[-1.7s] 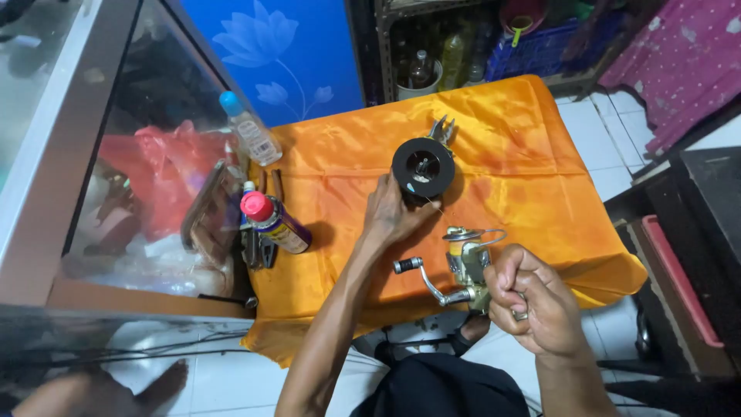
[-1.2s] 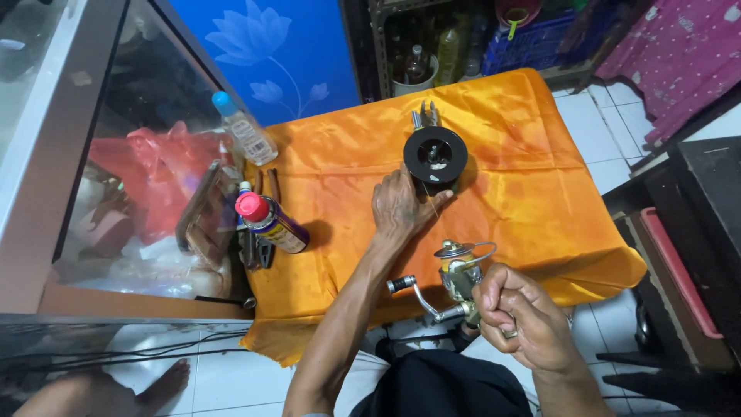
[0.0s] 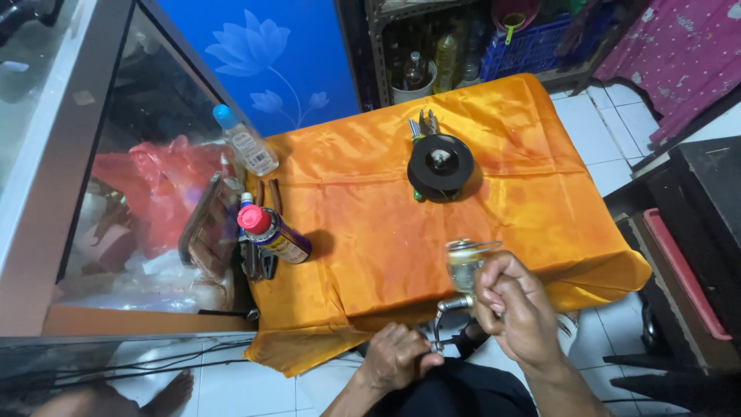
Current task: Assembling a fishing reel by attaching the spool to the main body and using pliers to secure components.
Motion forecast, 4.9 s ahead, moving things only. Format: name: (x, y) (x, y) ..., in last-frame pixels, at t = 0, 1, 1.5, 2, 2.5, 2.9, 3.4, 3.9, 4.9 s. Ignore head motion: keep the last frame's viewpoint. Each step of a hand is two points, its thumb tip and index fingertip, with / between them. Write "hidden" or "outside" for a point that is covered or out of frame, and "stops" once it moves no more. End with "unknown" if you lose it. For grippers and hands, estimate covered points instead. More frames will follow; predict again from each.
silver spinning fishing reel: (465, 276) (467, 269) (452, 281) (452, 286) (460, 274) (456, 284) (457, 282) (468, 262) (457, 294)
left hand: (442, 360)/(427, 347) (414, 322)/(415, 319) (434, 339)/(414, 319) (405, 279)/(398, 289) (427, 350)/(420, 351) (427, 328)/(414, 323) (407, 273)/(398, 289) (425, 336)/(416, 340) (447, 110)/(404, 107)
right hand: (489, 279)/(488, 285) (497, 281)/(489, 286) (479, 278)/(469, 287) (482, 289)/(474, 299) (488, 277)/(480, 283) (483, 283)/(474, 293) (485, 292)/(476, 301) (497, 268)/(492, 272) (478, 310)/(467, 317)

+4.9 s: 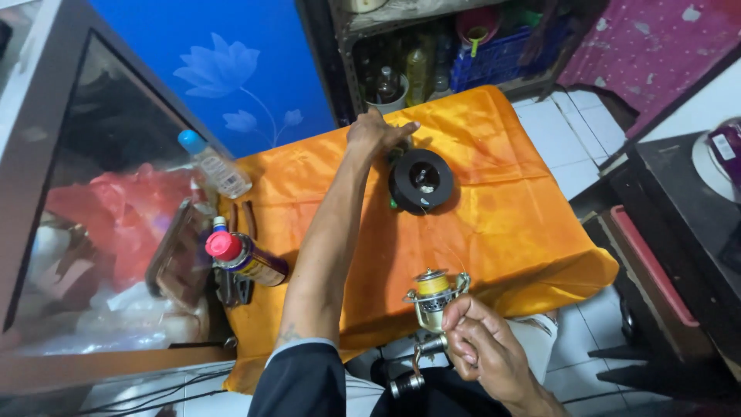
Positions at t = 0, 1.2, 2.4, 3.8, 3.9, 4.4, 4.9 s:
silver spinning fishing reel: (435, 306) (432, 301) (426, 304) (423, 297) (425, 289) (424, 283) (426, 299)
left hand: (418, 125)/(377, 123) (404, 125)/(377, 113) (385, 314)/(382, 303) (381, 317)/(379, 318) (385, 331)/(384, 330) (399, 363)/(393, 345) (379, 304)/(377, 303)
right hand: (457, 321)/(447, 329) (456, 314)/(448, 325) (451, 316)/(439, 330) (449, 302)/(439, 315) (451, 294)/(441, 305) (448, 290)/(438, 300) (453, 308)/(444, 323)

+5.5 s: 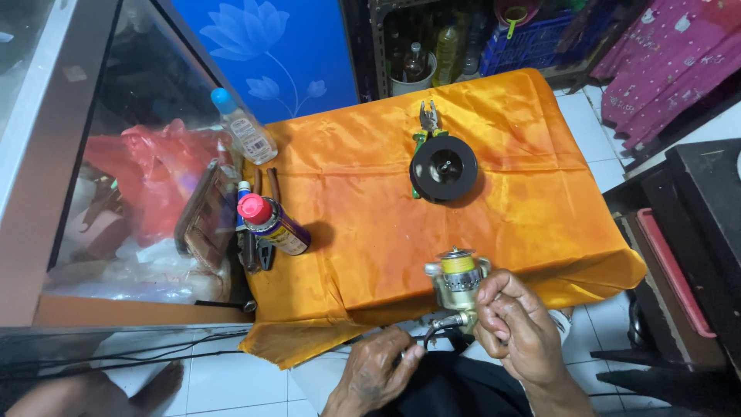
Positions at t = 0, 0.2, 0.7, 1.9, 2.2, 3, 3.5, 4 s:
left hand: (418, 347)/(408, 353) (446, 387)/(425, 371) (448, 363)/(424, 348) (413, 333)/(407, 332) (424, 369)/(422, 356) (443, 345)/(418, 322) (412, 295)/(403, 284) (417, 341)/(415, 325)
right hand: (492, 295)/(484, 304) (492, 294)/(482, 303) (485, 298)/(474, 309) (497, 298)/(487, 306) (490, 289)/(483, 298) (479, 297)/(465, 309) (485, 306)/(475, 318) (495, 291)/(487, 298)

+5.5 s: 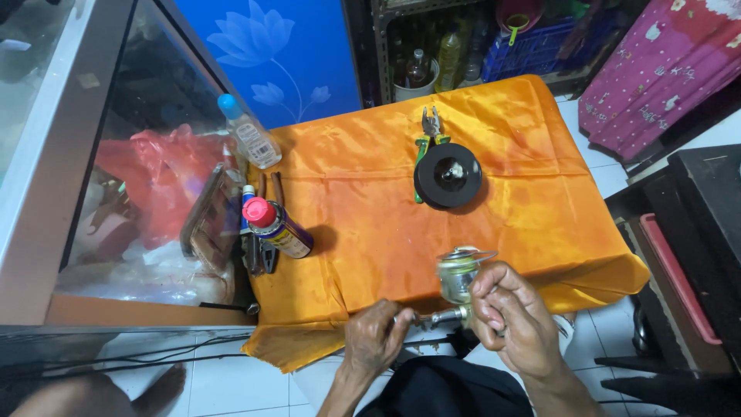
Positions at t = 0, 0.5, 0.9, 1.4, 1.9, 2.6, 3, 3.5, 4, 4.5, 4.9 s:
silver spinning fishing reel: (459, 283) (452, 283) (454, 287) (460, 281) (455, 276) (456, 293) (466, 281) (454, 281) (452, 296) (457, 261) (452, 258)
left hand: (411, 314)/(405, 321) (451, 380)/(414, 371) (421, 295)/(405, 299) (411, 309)/(405, 316) (443, 377)/(429, 369) (406, 278)/(400, 290) (418, 330)/(411, 340) (440, 353)/(413, 350) (404, 276)/(401, 282) (421, 344)/(418, 324) (437, 351)/(425, 334)
right hand: (487, 287)/(481, 297) (477, 287)/(467, 295) (475, 298)/(463, 309) (501, 307)/(487, 312) (481, 293)/(468, 311) (489, 310)/(474, 331) (504, 292)/(489, 308) (477, 298)/(462, 311) (484, 308)/(467, 322) (492, 263)/(475, 274) (479, 260)/(461, 268)

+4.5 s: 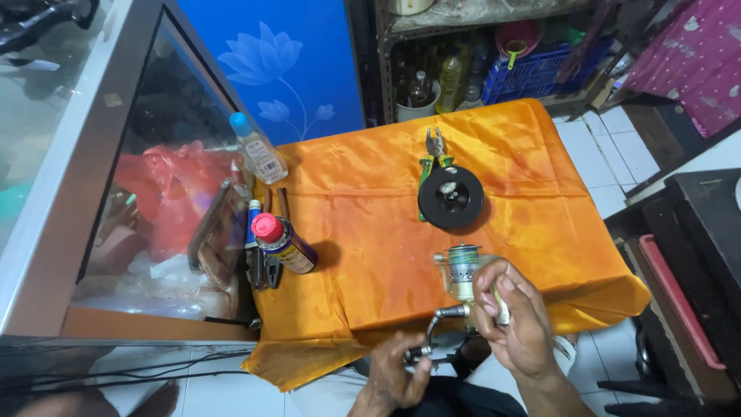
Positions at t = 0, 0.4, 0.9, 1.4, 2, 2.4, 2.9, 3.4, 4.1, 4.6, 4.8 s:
silver spinning fishing reel: (463, 278) (459, 275) (453, 281) (469, 275) (484, 274) (476, 271) (466, 271) (459, 291) (466, 261) (463, 262) (454, 274)
black fishing line spool: (452, 197) (452, 197) (452, 197) (452, 197) (450, 196) (451, 176) stops
left hand: (427, 362)/(423, 341) (443, 369)/(431, 351) (417, 290)/(412, 275) (422, 248)/(412, 247) (447, 234)/(448, 155) (448, 210)/(447, 145) (416, 218)/(405, 153) (399, 313)/(397, 306) (424, 316)/(413, 311) (436, 339)/(418, 321) (426, 302)/(422, 290)
right hand: (499, 280)/(482, 291) (485, 277)/(467, 285) (480, 282)/(465, 297) (511, 269)/(497, 286) (528, 267)/(514, 287) (518, 263)/(505, 283) (508, 266)/(496, 288) (513, 300)/(506, 329) (510, 243)/(504, 273) (489, 246)/(482, 271) (483, 256)/(477, 280)

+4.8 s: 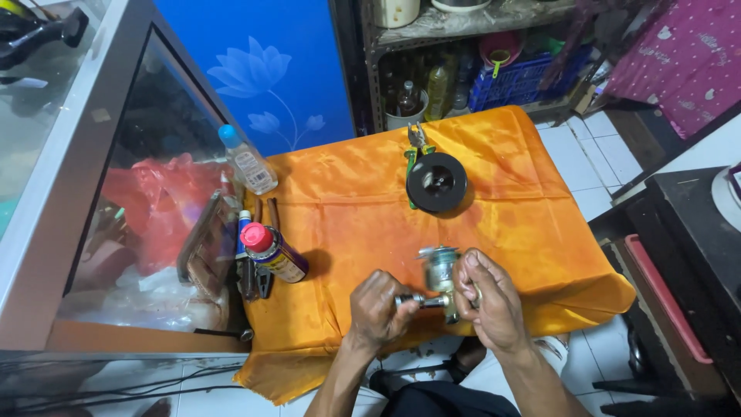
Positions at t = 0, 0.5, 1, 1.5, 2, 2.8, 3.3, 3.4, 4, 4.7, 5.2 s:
silver spinning fishing reel: (442, 276) (449, 276) (458, 267) (453, 258) (450, 270) (451, 269) (451, 267) (450, 265) (452, 261) (451, 263) (448, 273)
left hand: (415, 304)/(412, 292) (397, 263)/(387, 278) (435, 328)/(418, 320) (452, 335)/(423, 328) (435, 295)/(415, 301) (422, 269)/(403, 289) (410, 253)/(401, 278) (406, 252)/(397, 275) (428, 318)/(412, 301) (452, 350)/(411, 323) (422, 273)/(398, 266)
right hand: (469, 257)/(464, 281) (484, 262)/(479, 290) (471, 258)/(468, 264) (469, 250)/(464, 222) (466, 272)/(450, 269) (462, 281)/(451, 292) (457, 276)/(447, 288) (463, 274)/(451, 285) (473, 262)/(455, 276) (469, 264)/(456, 278) (466, 280)/(452, 291)

